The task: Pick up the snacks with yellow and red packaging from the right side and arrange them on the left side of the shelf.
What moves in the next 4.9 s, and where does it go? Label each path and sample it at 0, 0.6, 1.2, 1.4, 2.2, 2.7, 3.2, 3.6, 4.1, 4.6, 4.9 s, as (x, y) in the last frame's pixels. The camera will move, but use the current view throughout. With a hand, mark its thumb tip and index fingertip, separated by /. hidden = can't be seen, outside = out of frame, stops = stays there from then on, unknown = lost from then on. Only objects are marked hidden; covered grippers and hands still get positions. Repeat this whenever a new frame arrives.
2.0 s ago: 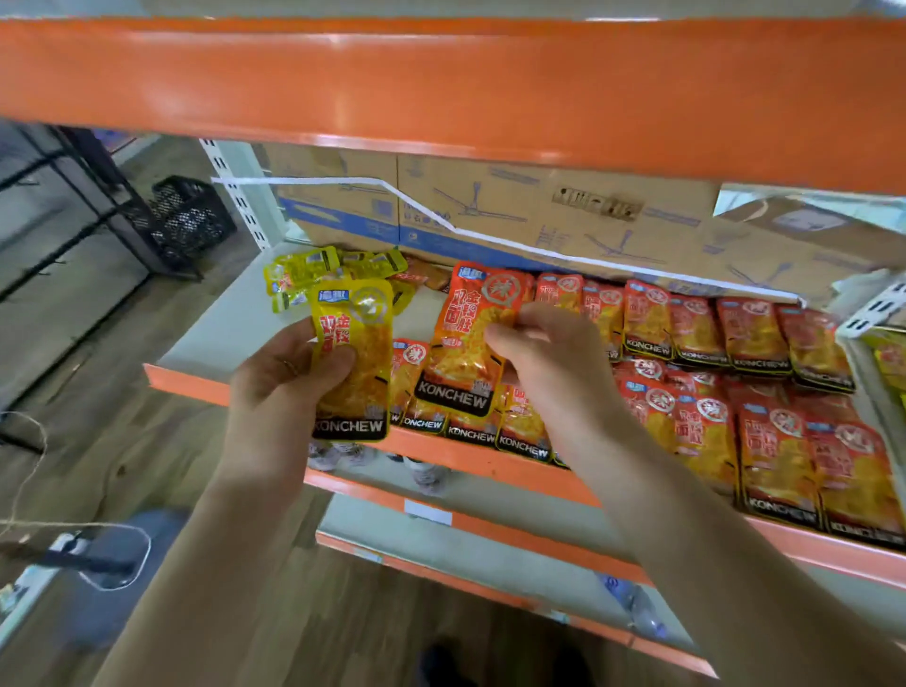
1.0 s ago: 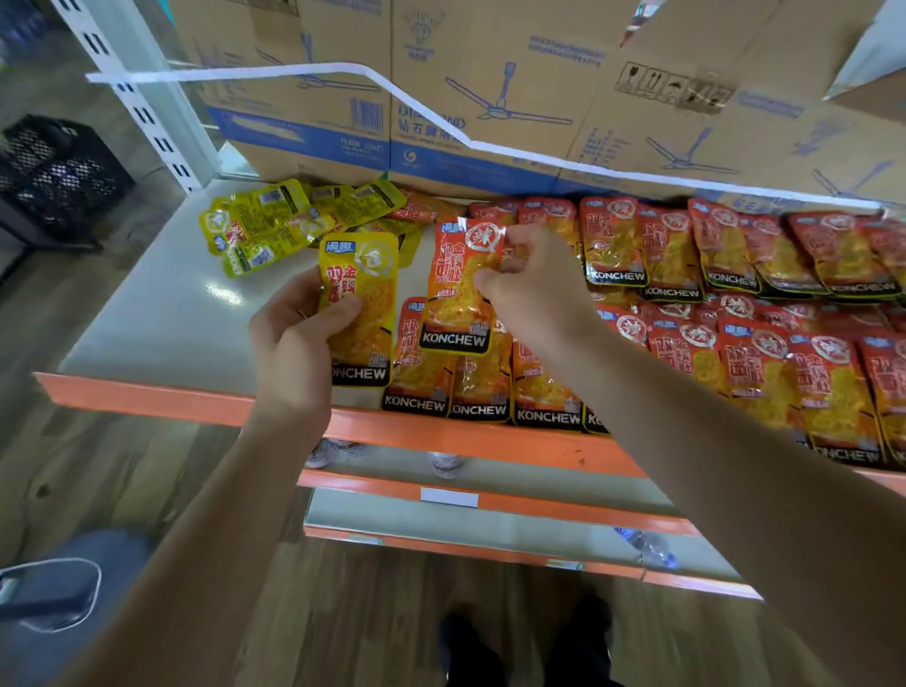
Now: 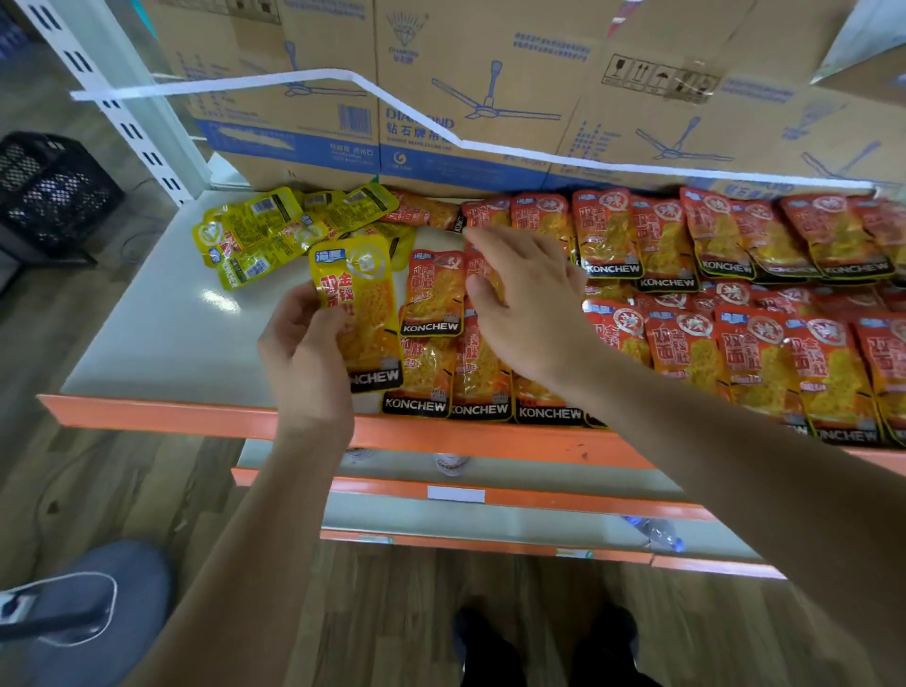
yellow KONCHEW snack packet: (357, 312) (902, 415) outside outside outside outside stops
left hand: (344, 312)/(349, 287) outside outside outside outside outside outside outside outside outside outside
right hand: (474, 273)/(467, 221) outside outside outside outside outside outside outside outside outside outside

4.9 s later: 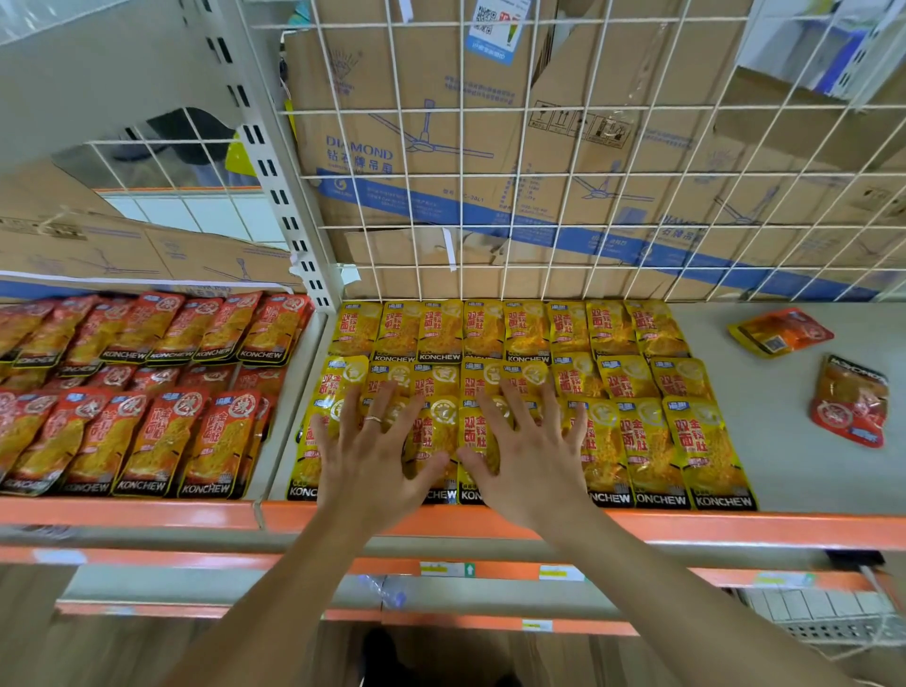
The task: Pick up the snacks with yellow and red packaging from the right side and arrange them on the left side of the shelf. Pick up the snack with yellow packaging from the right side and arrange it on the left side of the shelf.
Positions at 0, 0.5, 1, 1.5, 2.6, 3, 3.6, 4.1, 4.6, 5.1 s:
left hand: (448, 450)/(422, 398) (448, 454)/(429, 402) (447, 454)/(430, 402) (447, 450)/(427, 398) outside outside outside outside outside outside
right hand: (460, 443)/(480, 387) (456, 449)/(473, 390) (454, 449)/(476, 389) (453, 448)/(476, 388) outside outside outside outside outside outside

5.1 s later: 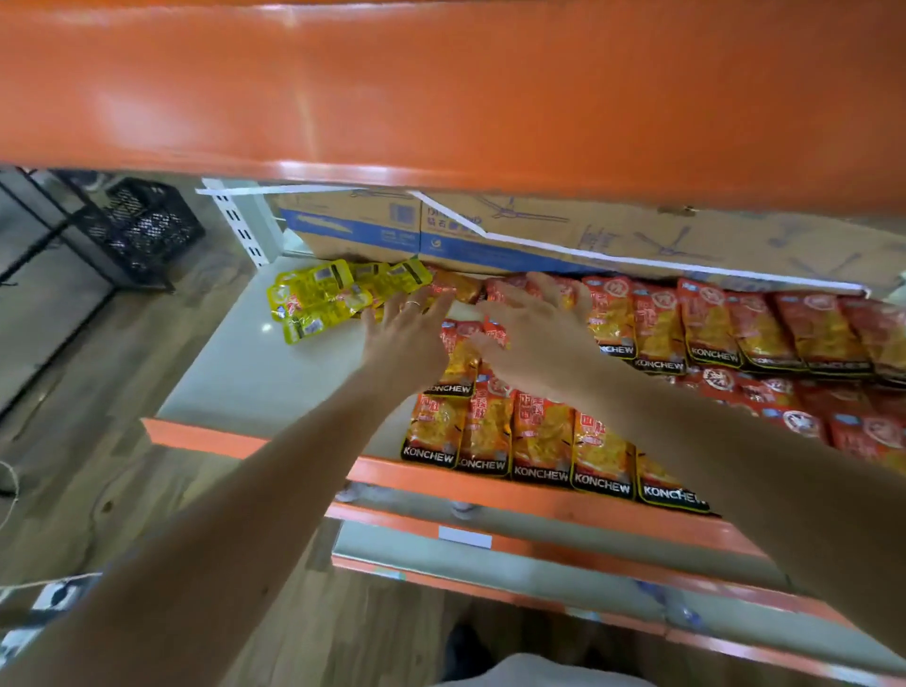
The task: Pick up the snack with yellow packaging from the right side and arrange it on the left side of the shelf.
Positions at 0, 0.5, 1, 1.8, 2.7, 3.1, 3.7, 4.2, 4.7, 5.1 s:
yellow KONCHEW snack packet: (317, 320) (317, 320) (317, 320) (317, 320) (345, 319) (341, 366) (273, 383) (267, 411) (262, 389) (447, 483)
yellow KONCHEW snack packet: (410, 313) (410, 313) (410, 313) (410, 313) (410, 313) (397, 314) (354, 366) (348, 349) (369, 318) (573, 385)
left hand: (436, 335)/(449, 285) (449, 327)/(468, 289) (421, 322)/(441, 317) (462, 332)/(467, 306) (361, 334)/(326, 317) (335, 366)/(310, 353) (282, 386)/(253, 385) (280, 413)/(279, 402) (264, 383)/(261, 372) (447, 471)/(409, 421)
right hand: (473, 327)/(473, 298) (499, 315)/(502, 291) (480, 321)/(483, 294) (470, 364)/(486, 315) unknown

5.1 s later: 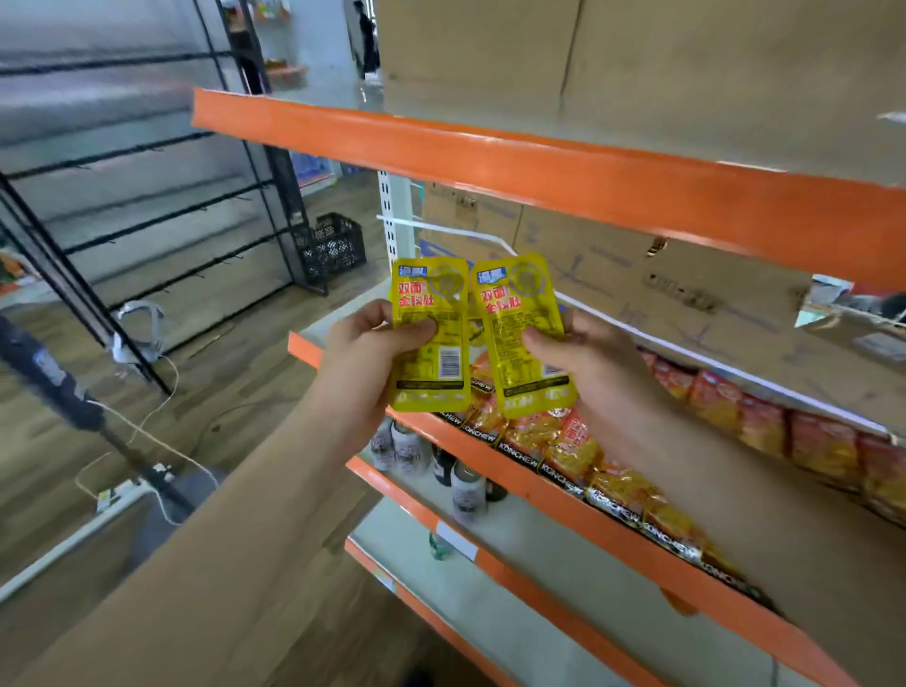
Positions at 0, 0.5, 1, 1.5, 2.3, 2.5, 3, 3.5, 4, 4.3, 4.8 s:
yellow KONCHEW snack packet: (430, 334) (510, 360) (668, 446) (770, 578) (892, 588) outside hidden hidden hidden hidden outside
yellow KONCHEW snack packet: (524, 334) (686, 348) outside outside outside outside hidden hidden hidden hidden outside
left hand: (433, 331)/(427, 309) (505, 352)/(510, 319) (675, 412)/(744, 376) (726, 564)/(708, 511) (830, 567)/(885, 545) outside unknown
right hand: (509, 336)/(510, 331) (705, 358)/(675, 350) outside/(880, 469) outside outside outside unknown

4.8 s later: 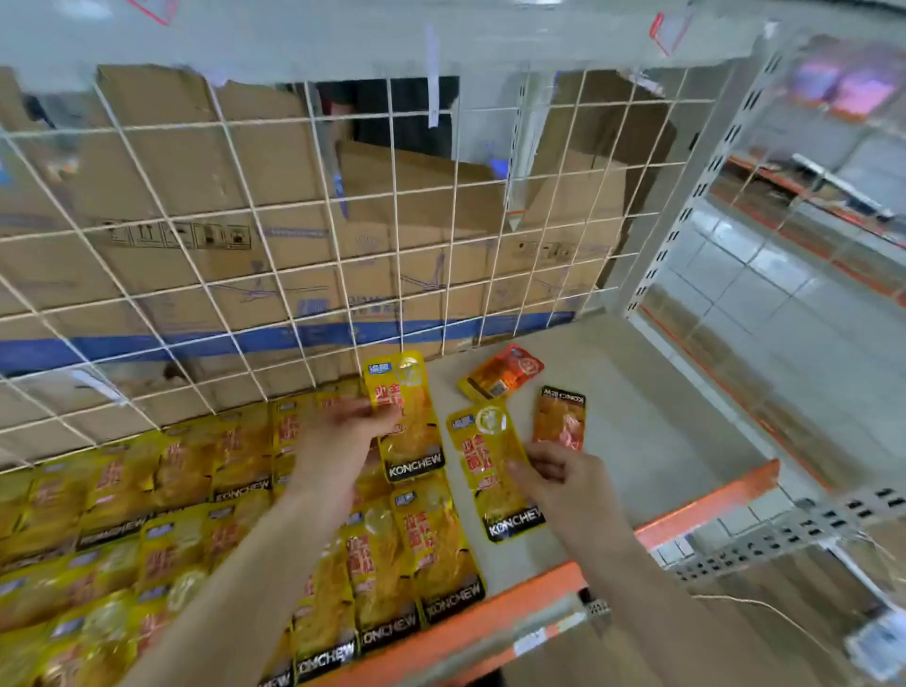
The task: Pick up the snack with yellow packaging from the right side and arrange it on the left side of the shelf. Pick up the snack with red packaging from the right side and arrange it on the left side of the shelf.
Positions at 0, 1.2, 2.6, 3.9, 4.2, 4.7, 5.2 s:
yellow KONCHEW snack packet: (403, 415) (434, 383) stops
yellow KONCHEW snack packet: (494, 469) (468, 453) (469, 465) stops
red KONCHEW snack packet: (501, 374) (501, 374) (501, 374) (500, 378) (471, 371) outside hidden
red KONCHEW snack packet: (559, 421) (559, 421) (559, 421) (578, 409) (571, 400) (236, 674) outside
left hand: (407, 404)/(395, 400) (411, 411)/(400, 416) (460, 529)/(428, 465) (516, 383)/(494, 366) (483, 380)/(461, 361) outside unknown
right hand: (508, 468)/(510, 462) (475, 439)/(476, 412) (464, 485)/(440, 417) (570, 407)/(583, 391) (567, 397)/(580, 390) outside/(221, 640) outside

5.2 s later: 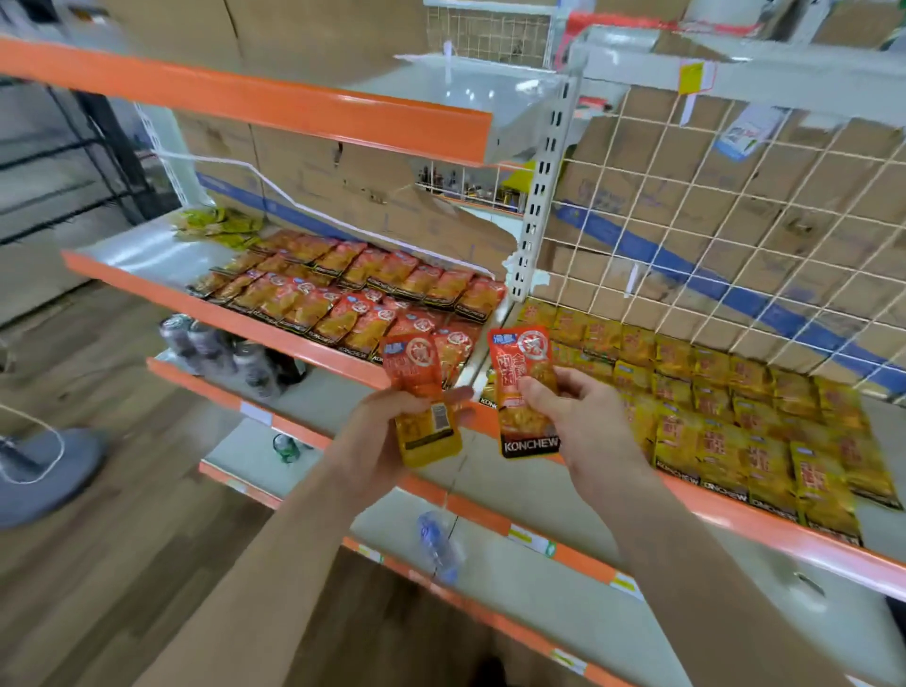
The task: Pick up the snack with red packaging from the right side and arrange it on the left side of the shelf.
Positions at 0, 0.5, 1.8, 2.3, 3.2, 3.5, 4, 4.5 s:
red KONCHEW snack packet: (420, 399) (399, 336) (293, 346) (369, 309) (425, 333) (425, 331) (427, 332) (417, 320)
red KONCHEW snack packet: (525, 391) (473, 335) (332, 352) (421, 328) (447, 331) stops
left hand: (434, 410)/(457, 391) (405, 344)/(382, 333) (295, 334)/(304, 337) (371, 298)/(361, 312) (420, 316)/(432, 317) (419, 317)/(432, 321) (423, 318)/(438, 319) (398, 350)/(405, 335)
right hand: (514, 383)/(522, 374) (469, 333)/(474, 328) (348, 348)/(347, 346) (433, 320)/(442, 314) (446, 325)/(466, 328) (443, 329)/(461, 327) (446, 327)/(462, 327) (435, 347)/(454, 327)

